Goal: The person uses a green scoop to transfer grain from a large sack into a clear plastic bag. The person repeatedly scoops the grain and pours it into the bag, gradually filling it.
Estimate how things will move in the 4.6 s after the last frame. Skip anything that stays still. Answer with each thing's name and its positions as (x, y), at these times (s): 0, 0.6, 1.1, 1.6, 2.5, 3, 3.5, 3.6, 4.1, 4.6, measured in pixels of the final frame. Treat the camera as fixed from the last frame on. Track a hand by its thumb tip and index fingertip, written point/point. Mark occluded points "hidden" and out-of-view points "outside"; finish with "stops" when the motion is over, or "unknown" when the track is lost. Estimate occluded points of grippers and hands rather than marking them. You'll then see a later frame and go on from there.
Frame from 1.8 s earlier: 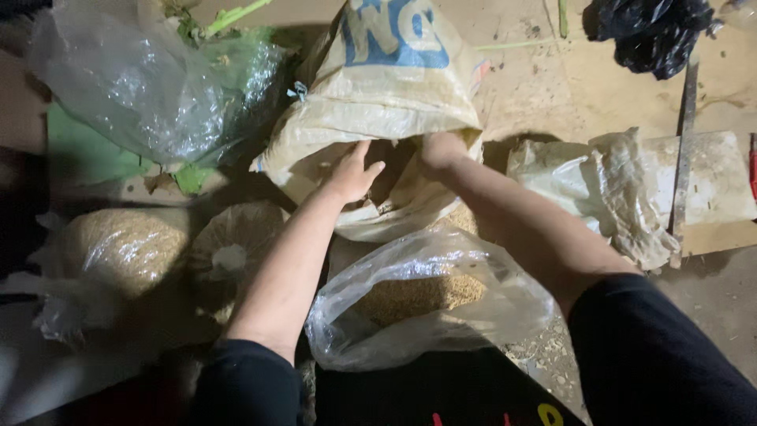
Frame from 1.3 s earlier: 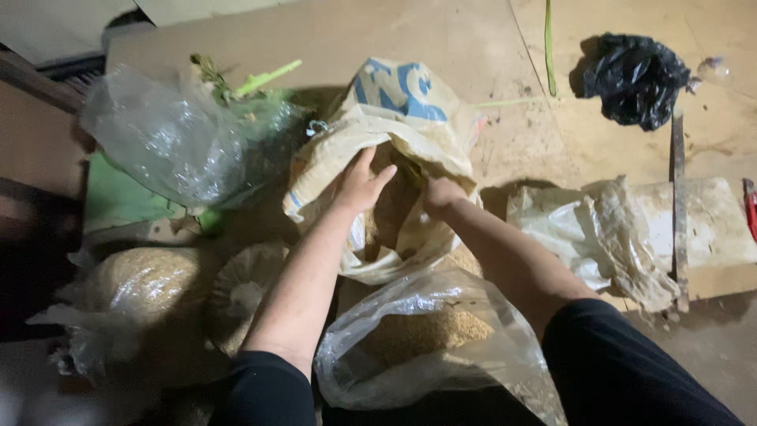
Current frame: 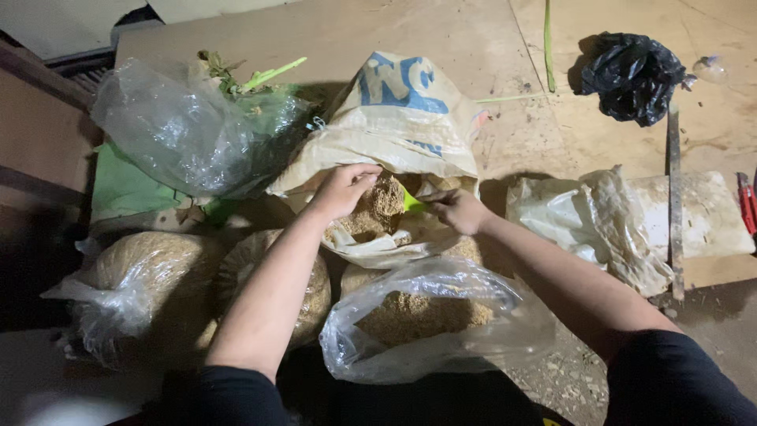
green plastic scoop: (405, 199) (436, 217) (440, 288) (439, 201) (395, 202) (390, 212) (394, 205) (396, 205) (413, 192) (443, 247)
left hand: (375, 177)/(380, 170) (363, 192)/(373, 186) (365, 227)/(377, 223) (352, 213)/(363, 208) (375, 236)/(357, 183) (381, 234)/(359, 186) (374, 211)/(356, 182) (367, 199)/(358, 184) (347, 188)/(354, 182) (346, 192)/(361, 190)
right hand: (435, 206)/(423, 203) (479, 218)/(457, 213) (482, 291)/(467, 289) (495, 220)/(470, 204) (409, 218)/(410, 201) (395, 219)/(395, 211) (423, 211)/(414, 206) (426, 209)/(414, 206) (447, 196)/(427, 194) (493, 251)/(467, 244)

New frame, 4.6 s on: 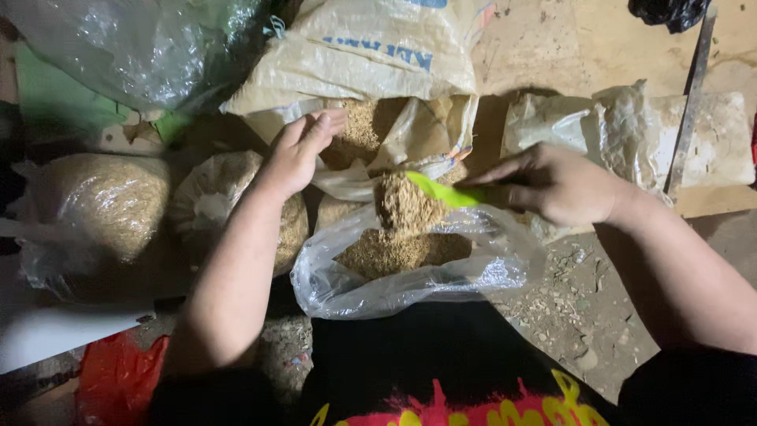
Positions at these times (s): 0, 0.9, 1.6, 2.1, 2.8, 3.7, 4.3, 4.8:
green plastic scoop: (438, 191) (397, 132) (376, 135) (369, 133) (393, 124) (434, 225) (428, 234) (379, 129)
left hand: (324, 120)/(342, 116) (360, 146)/(366, 139) (360, 166)/(340, 114) (349, 141)/(336, 106) (322, 109)/(333, 106) (314, 170)/(333, 167) (315, 186)/(333, 182) (338, 158)/(342, 152)
right hand: (494, 197)/(465, 188) (431, 138)/(426, 131) (379, 149)/(378, 140) (396, 145)/(387, 135) (427, 127)/(408, 119) (481, 233)/(454, 218) (501, 243)/(469, 227) (419, 145)/(406, 132)

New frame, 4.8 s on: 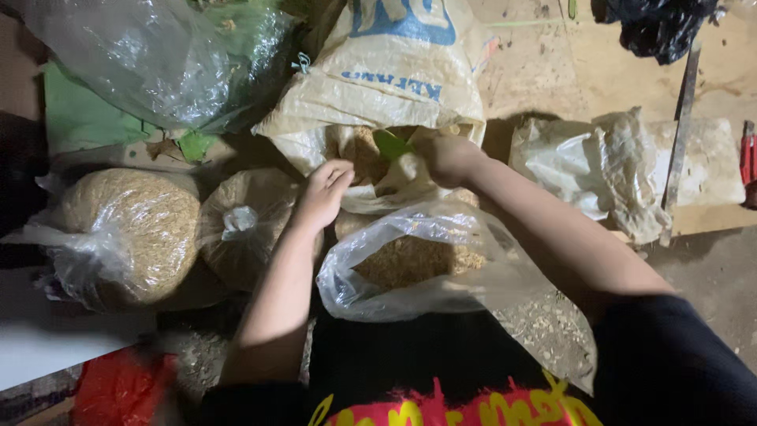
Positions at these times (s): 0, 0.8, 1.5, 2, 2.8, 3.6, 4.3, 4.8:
green plastic scoop: (393, 146) (369, 147) (382, 157) (386, 160) (460, 202) (444, 261) (445, 165) (445, 62)
large woven grain sack with blue print: (381, 95) (381, 95) (381, 95) (381, 95) (381, 95) (381, 95) (381, 95) (383, 73)
left hand: (353, 173)/(357, 167) (363, 180)/(345, 135) (364, 171)/(356, 136) (348, 160)/(352, 131) (340, 193)/(338, 179) (415, 294)/(409, 260) (334, 277)/(339, 253) (337, 218)/(332, 198)
right hand: (432, 161)/(419, 149) (378, 180)/(390, 170) (411, 171)/(400, 164) (428, 174)/(406, 163) (524, 217)/(495, 207) (500, 285)/(480, 264) (488, 198)/(480, 176) (473, 100)/(479, 97)

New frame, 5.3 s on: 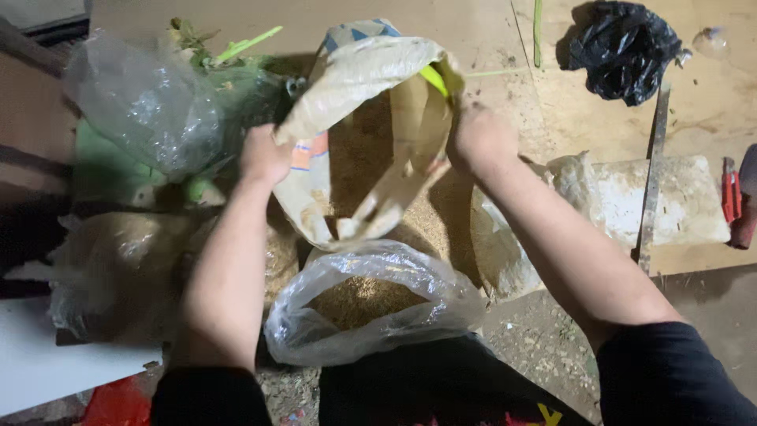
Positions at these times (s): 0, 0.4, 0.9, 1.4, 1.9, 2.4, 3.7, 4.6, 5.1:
green plastic scoop: (435, 80) (372, 149) (362, 171) (354, 189) (374, 171) (375, 178) (371, 183) (369, 193) (376, 185)
large woven grain sack with blue print: (369, 128) (363, 133) (349, 128) (352, 133) (340, 136) stops
left hand: (293, 142)/(283, 137) (271, 132)/(264, 118) (276, 150)/(259, 116) (282, 155)/(261, 120) (283, 166)/(261, 141) (278, 218)/(277, 205) (348, 207)/(357, 194) (343, 193)/(348, 176) (321, 219)/(320, 202)
right hand: (462, 124)/(466, 112) (401, 167)/(407, 164) (376, 156)/(379, 144) (365, 192)/(367, 193) (386, 178)/(387, 171) (402, 189)/(390, 183) (398, 189)/(393, 184) (395, 212)/(382, 198) (408, 196)/(383, 188)

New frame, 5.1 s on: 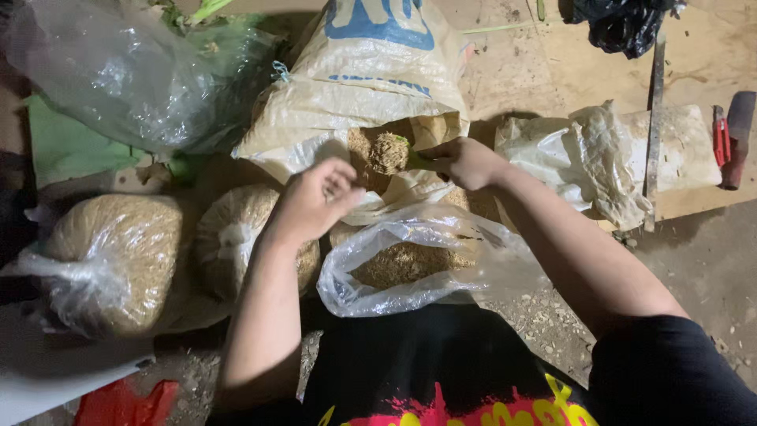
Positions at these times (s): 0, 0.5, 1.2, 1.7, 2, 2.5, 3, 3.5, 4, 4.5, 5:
green plastic scoop: (406, 155) (437, 206) (457, 158) (399, 142) (392, 149) (383, 159) (376, 159) (396, 154) (458, 173) (464, 252) (516, 203)
left hand: (363, 197)/(355, 178) (354, 215)/(350, 223) (346, 239)/(334, 237) (389, 188)/(393, 185) (356, 188)/(353, 161) (352, 178)/(357, 154) (358, 170)/(355, 139) (347, 161)/(348, 148) (365, 221)/(367, 205) (358, 262)/(345, 241) (315, 259)/(312, 249)
right hand: (443, 165)/(413, 158) (498, 206)/(452, 198) (505, 185)/(480, 155) (426, 165)/(426, 162) (416, 160)/(422, 162) (389, 178)/(392, 165) (399, 169)/(388, 160) (416, 163)/(407, 155) (490, 175)/(469, 172) (503, 270)/(477, 251) (539, 237)/(538, 216)

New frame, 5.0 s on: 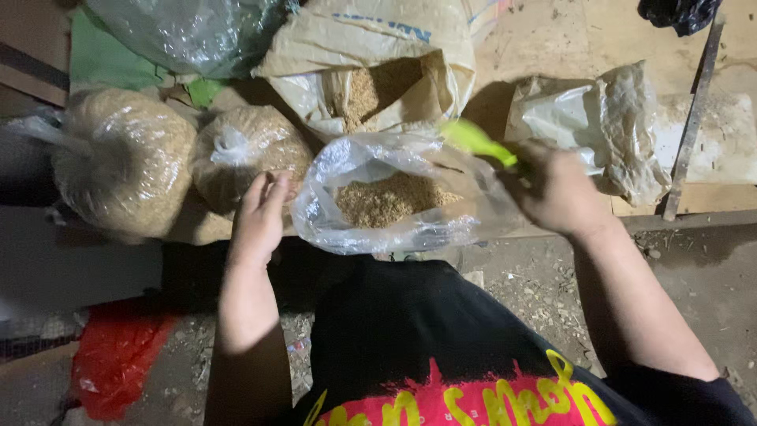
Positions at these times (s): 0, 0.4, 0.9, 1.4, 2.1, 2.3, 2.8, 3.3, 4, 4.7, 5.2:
green plastic scoop: (475, 142) (480, 123) (441, 86) (433, 27) outside outside (396, 2) hidden hidden hidden (384, 109)
large woven grain sack with blue print: (369, 53) (368, 47) (360, 41) (359, 43) (394, 21) (395, 9) (413, 16) (401, 18) (390, 41) (379, 47) (379, 47)
left hand: (282, 178)/(284, 174) (335, 149)/(334, 145) (326, 156)/(327, 134) (316, 176)/(326, 152) (328, 171)/(328, 128) (295, 129)/(285, 84) (368, 35)/(376, 15) outside (376, 37)/(379, 8) (351, 124)/(340, 73) (352, 119)/(341, 68)
right hand: (494, 177)/(496, 158) (494, 169)/(500, 155) (462, 130)/(473, 124) (447, 68)/(452, 74) outside outside (428, 34)/(426, 39) outside (403, 107)/(406, 107) (396, 117)/(398, 117) (396, 116)/(392, 113)

